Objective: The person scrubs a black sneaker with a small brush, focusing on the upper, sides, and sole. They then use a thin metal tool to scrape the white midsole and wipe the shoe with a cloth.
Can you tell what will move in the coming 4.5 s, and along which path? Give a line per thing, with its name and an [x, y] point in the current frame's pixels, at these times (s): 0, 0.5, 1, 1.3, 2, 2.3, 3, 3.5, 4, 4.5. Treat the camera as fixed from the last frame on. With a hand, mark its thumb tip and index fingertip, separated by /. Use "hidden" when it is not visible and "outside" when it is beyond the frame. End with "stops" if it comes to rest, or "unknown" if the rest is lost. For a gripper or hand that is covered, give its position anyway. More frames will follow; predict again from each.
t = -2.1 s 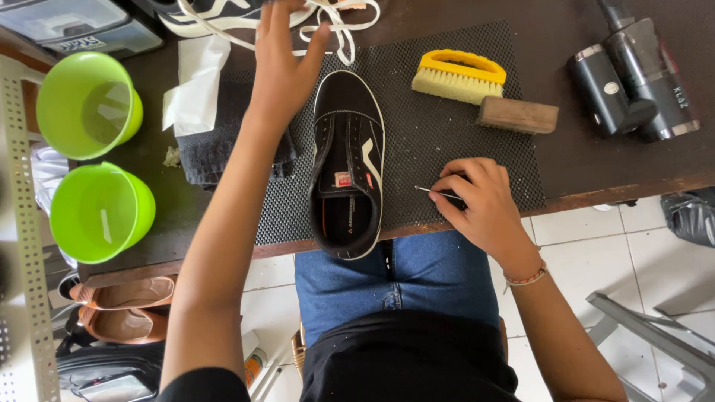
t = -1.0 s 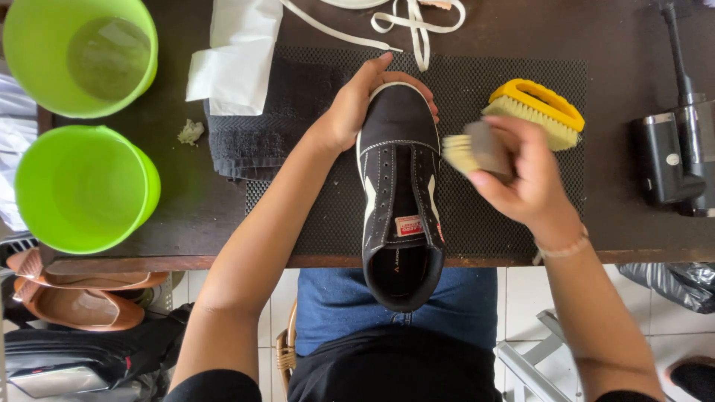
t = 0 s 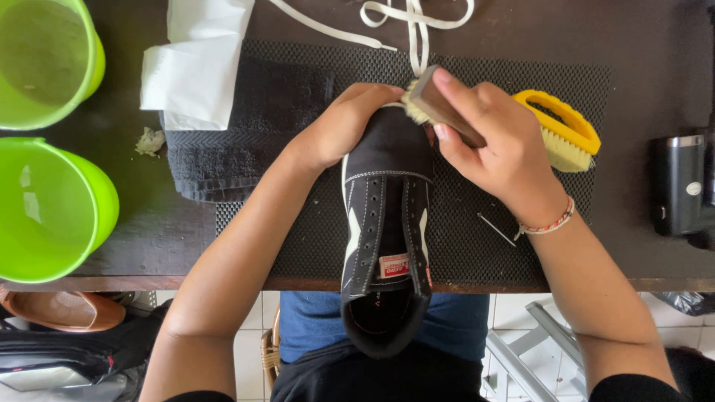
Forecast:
black sneaker with white stripe, unlaced: [387, 227] [386, 229] [384, 231] [377, 236] [388, 228] [389, 232] [385, 235] [367, 241] stops
small wooden brush: [440, 107] [407, 179] [401, 100] [384, 119] [428, 105] [421, 120] [475, 112] [423, 148] [418, 173] [425, 233]
left hand: [398, 79]/[419, 107] [401, 86]/[437, 119] [361, 55]/[427, 95] [353, 56]/[376, 109] [379, 66]/[424, 113] [397, 82]/[418, 114] [410, 107]/[412, 124] [397, 101]/[391, 129] stops
right hand: [442, 125]/[439, 77] [407, 199]/[390, 158] [405, 115]/[390, 70] [393, 137]/[371, 101] [435, 124]/[432, 81] [425, 140]/[418, 101] [498, 129]/[494, 75] [442, 171]/[433, 129] [436, 199]/[420, 166] [443, 254]/[405, 231]

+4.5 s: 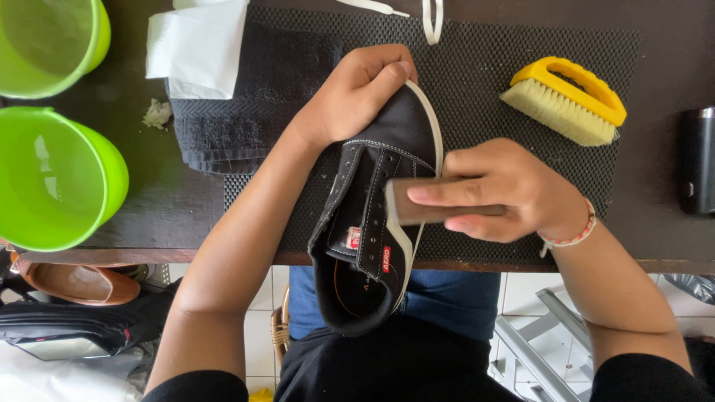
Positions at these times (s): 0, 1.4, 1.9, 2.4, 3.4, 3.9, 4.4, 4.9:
black sneaker with white stripe, unlaced: [375, 210] [375, 210] [377, 210] [376, 210] [353, 203] [347, 205] [354, 207] [363, 208]
small wooden brush: [436, 201] [432, 176] [431, 164] [454, 165] [488, 117] [450, 156] [403, 168] [389, 233]
left hand: [404, 64]/[403, 93] [405, 63]/[400, 91] [406, 62]/[399, 91] [405, 63]/[400, 91] [398, 55]/[405, 92] [401, 68]/[393, 91] [403, 63]/[391, 86] [402, 59]/[382, 83]
right hand: [454, 221]/[415, 198] [443, 204]/[423, 167] [439, 182]/[416, 153] [464, 187]/[442, 157] [499, 150]/[516, 83] [460, 184]/[460, 132] [427, 196]/[407, 152] [408, 251]/[380, 238]

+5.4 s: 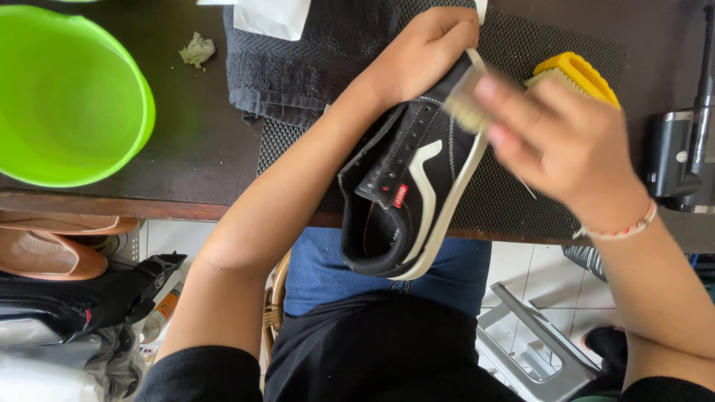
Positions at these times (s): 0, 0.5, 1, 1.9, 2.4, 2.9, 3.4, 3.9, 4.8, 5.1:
black sneaker with white stripe, unlaced: [411, 173] [421, 170] [418, 171] [422, 173] [419, 172] [418, 171] [418, 163] [413, 166] [426, 170] [431, 172]
small wooden brush: [483, 106] [440, 180] [444, 157] [514, 99] [496, 105] [519, 102] [438, 272] [453, 232] [473, 172] [508, 110]
right hand: [497, 125]/[485, 85] [458, 205]/[437, 173] [443, 163]/[424, 145] [519, 132]/[499, 93] [497, 127]/[481, 92] [525, 128]/[538, 66] [431, 297]/[488, 267] [448, 242]/[490, 250] [478, 183]/[465, 164] [509, 139]/[499, 98]

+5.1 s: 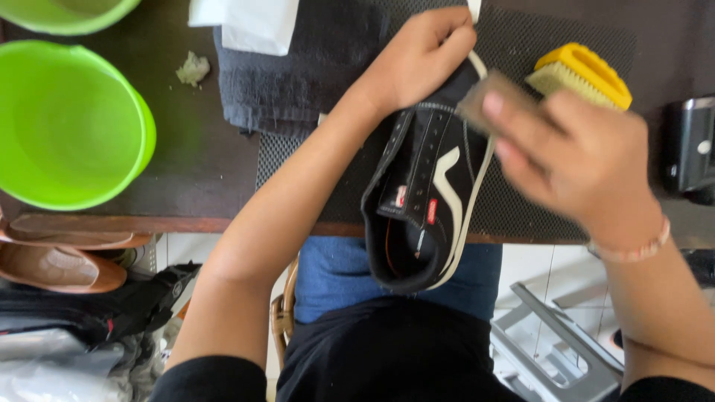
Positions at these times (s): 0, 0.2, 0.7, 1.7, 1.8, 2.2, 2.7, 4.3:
black sneaker with white stripe, unlaced: [429, 176] [427, 178] [438, 180] [482, 186] [481, 179] [445, 187] [407, 184] [401, 185]
small wooden brush: [503, 112] [453, 200] [510, 86] [510, 331] [515, 318] [566, 276] [436, 239] [466, 145]
left hand: [469, 30]/[449, 48] [472, 33]/[446, 49] [476, 34]/[452, 51] [503, 65]/[556, 64] [483, 60]/[546, 61] [484, 47]/[512, 78] [495, 88]/[511, 101] [497, 80]/[505, 101]
right hand: [506, 142]/[492, 100] [460, 212]/[438, 203] [514, 103]/[500, 70] [544, 347]/[545, 319] [550, 300]/[504, 289] [586, 299]/[546, 265] [440, 264]/[434, 240] [471, 178]/[480, 154]

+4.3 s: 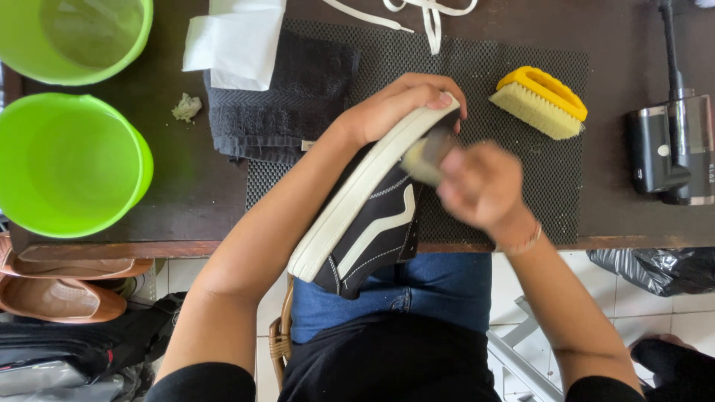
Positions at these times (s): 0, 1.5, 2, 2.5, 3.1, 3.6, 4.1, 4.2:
small wooden brush: [433, 159] [437, 149] [481, 143] [381, 278] [418, 212] [396, 252] [489, 221] [472, 221]
left hand: [447, 99]/[459, 117] [446, 93]/[450, 114] [445, 95]/[454, 115] [445, 100]/[454, 121] [446, 98]/[453, 117] [443, 98]/[453, 120] [438, 95]/[454, 103] [444, 118]/[453, 102]
right hand: [442, 189]/[445, 166] [443, 179]/[429, 148] [477, 175]/[474, 146] [424, 282]/[414, 269] [409, 256]/[449, 254] [386, 287]/[395, 287] [507, 241]/[485, 201] [493, 228]/[466, 201]

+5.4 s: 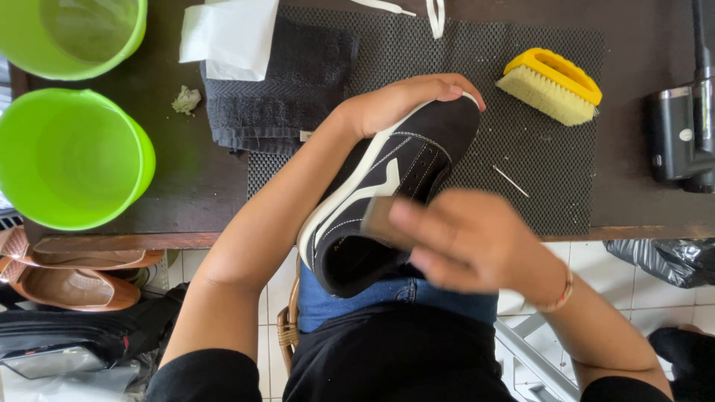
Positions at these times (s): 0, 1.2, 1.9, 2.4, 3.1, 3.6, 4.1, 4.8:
black sneaker with white stripe, unlaced: [389, 190] [388, 194] [402, 164] [402, 154] [401, 149] [406, 145] [405, 150] [400, 162]
small wooden brush: [400, 226] [471, 115] [464, 96] [462, 95] [464, 100] [461, 93] [461, 99] [416, 147]
left hand: [460, 94]/[481, 112] [457, 78]/[480, 95] [427, 29]/[464, 26] [420, 37]/[441, 27] [413, 34]/[442, 34] [435, 71]/[414, 111] [424, 61]/[407, 106] [377, 143]/[378, 112]
right hand: [429, 236]/[411, 195] [475, 155]/[479, 111] [469, 129]/[476, 72] [474, 148]/[466, 66] [460, 164]/[472, 60] [465, 147]/[479, 44] [469, 150]/[484, 51] [417, 189]/[431, 103]

